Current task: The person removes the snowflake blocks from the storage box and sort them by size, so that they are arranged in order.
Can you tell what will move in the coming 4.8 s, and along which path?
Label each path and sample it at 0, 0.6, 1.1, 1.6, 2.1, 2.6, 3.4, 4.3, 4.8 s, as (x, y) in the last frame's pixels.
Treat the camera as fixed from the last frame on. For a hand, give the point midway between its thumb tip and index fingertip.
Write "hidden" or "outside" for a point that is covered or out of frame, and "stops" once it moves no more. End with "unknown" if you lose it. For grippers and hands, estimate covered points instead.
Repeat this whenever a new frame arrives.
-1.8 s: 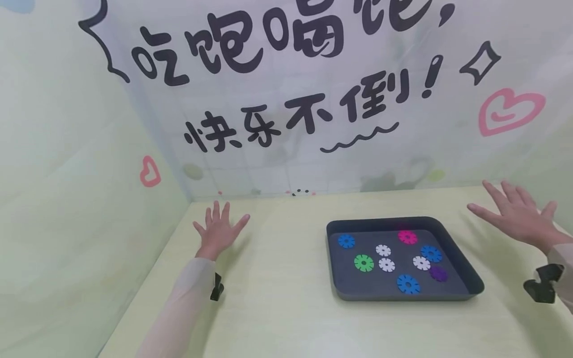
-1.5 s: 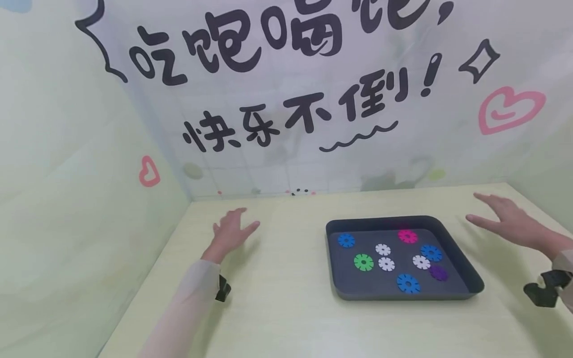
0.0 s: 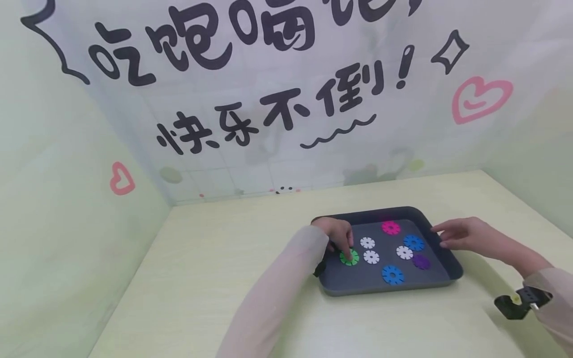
green snowflake block: (349, 258) (349, 258) (348, 253) (319, 239) (273, 245) (270, 248) stops
left hand: (353, 254) (352, 257) (349, 251) (318, 237) (274, 243) (271, 246) (283, 239) (348, 230) (349, 239)

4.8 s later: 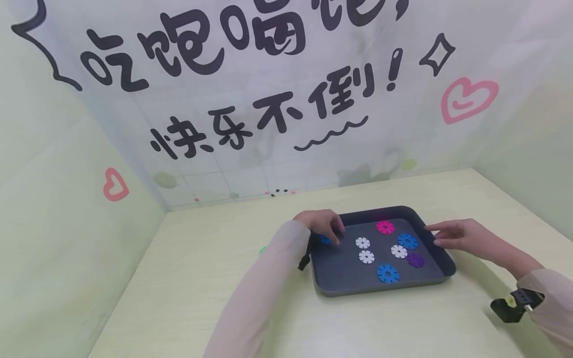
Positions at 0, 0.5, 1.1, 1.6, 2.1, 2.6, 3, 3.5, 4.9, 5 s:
blue snowflake block: (326, 239) (330, 238) (330, 241) (324, 240) (293, 232) (248, 252) stops
left hand: (343, 239) (334, 242) (333, 243) (328, 237) (295, 230) (250, 248) (250, 252) (251, 253) (363, 241) (372, 243)

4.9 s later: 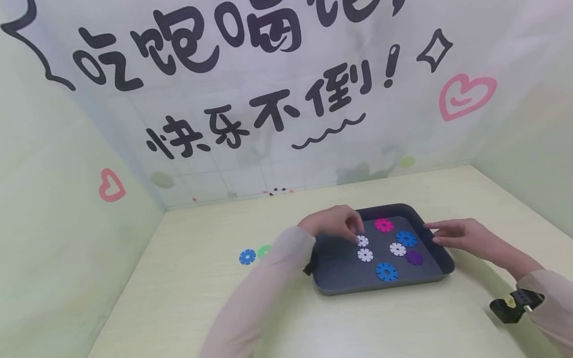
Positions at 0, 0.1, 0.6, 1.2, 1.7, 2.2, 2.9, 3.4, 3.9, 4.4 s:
blue snowflake block: (387, 271) (387, 271) (387, 271) (389, 273) (389, 271) (372, 262) (313, 241) (257, 243) (228, 256) (229, 260)
left hand: (362, 239) (371, 241) (389, 261) (393, 270) (392, 270) (376, 254) (313, 236) (257, 241) (228, 253) (230, 258)

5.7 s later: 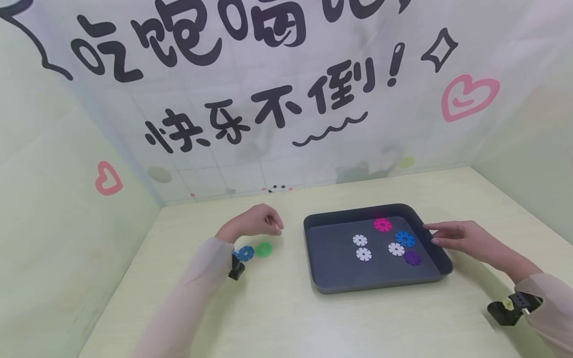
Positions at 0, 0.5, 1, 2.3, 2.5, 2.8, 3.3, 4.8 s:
blue snowflake block: (406, 239) (406, 239) (406, 239) (411, 240) (408, 240) (401, 239) (377, 232) (214, 250)
left hand: (281, 233) (335, 229) (383, 232) (413, 243) (410, 242) (406, 236) (380, 227) (215, 247)

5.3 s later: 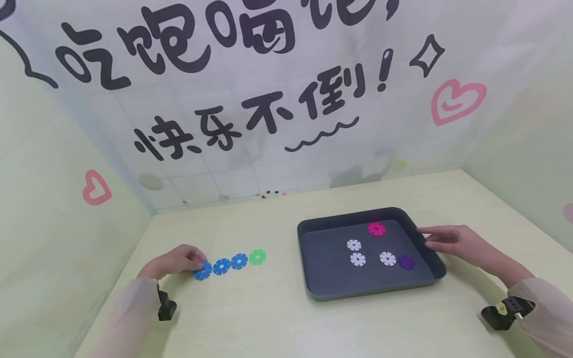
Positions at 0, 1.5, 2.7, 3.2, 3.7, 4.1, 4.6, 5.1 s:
pink snowflake block: (376, 229) (376, 229) (376, 229) (380, 228) (380, 231) (377, 234) (372, 237) (358, 234)
left hand: (204, 267) (284, 230) (379, 226) (385, 228) (382, 234) (378, 235) (376, 235) (361, 232)

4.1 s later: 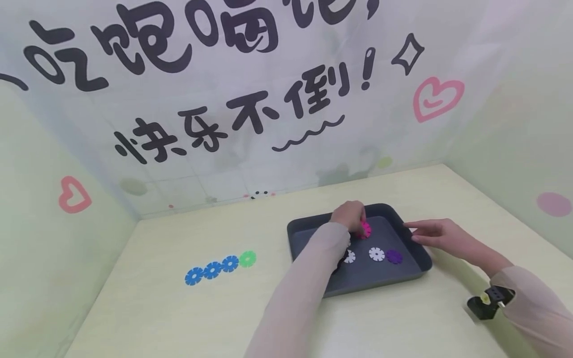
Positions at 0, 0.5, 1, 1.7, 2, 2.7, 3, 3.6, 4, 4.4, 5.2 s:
pink snowflake block: (365, 230) (360, 233) (346, 231) (288, 230) (259, 235) (187, 263) (172, 277) (173, 282) (174, 280) stops
left hand: (366, 231) (364, 231) (349, 229) (289, 228) (259, 233) (187, 262) (172, 276) (174, 281) (175, 279) (179, 269) (259, 243)

